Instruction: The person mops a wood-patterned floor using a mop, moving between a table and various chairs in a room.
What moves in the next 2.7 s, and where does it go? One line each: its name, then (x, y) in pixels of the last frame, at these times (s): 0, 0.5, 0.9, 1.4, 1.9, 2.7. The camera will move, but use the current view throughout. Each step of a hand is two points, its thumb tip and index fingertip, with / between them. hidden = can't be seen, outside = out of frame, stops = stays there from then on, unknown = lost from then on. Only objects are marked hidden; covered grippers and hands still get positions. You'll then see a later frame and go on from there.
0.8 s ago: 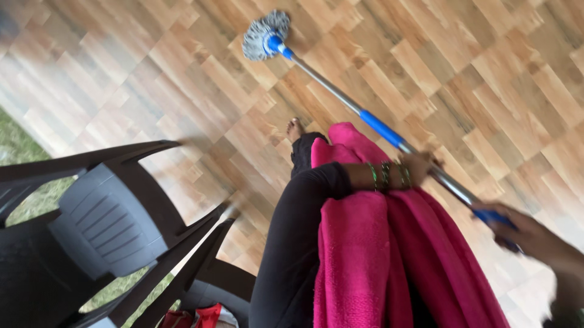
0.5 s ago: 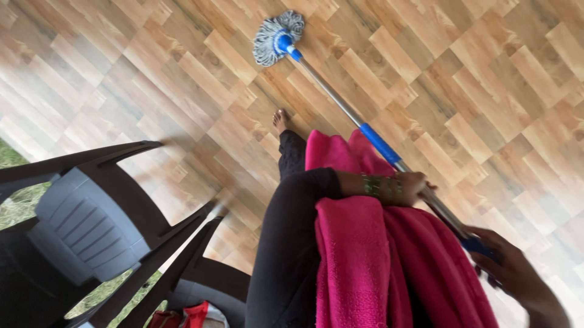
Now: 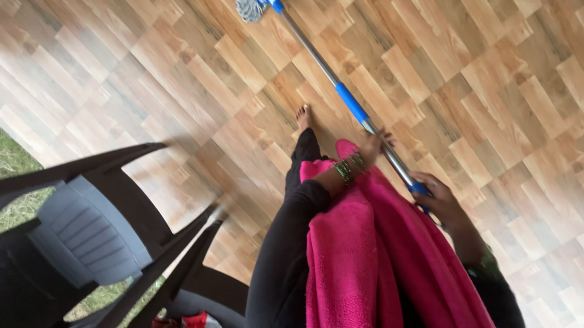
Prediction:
blue and silver string mop: (345, 95) outside (307, 12) (396, 135) (372, 148) (190, 58)
left hand: (385, 125)/(386, 130) (317, 12)/(311, 20) (340, 38)/(338, 46) (426, 145)/(423, 145) (405, 152)/(393, 154) (219, 56)/(199, 54)
right hand: (414, 194)/(410, 175) (335, 69)/(334, 54) (365, 108)/(361, 95) (482, 259)/(483, 227) (486, 258)/(479, 221) (275, 130)/(265, 100)

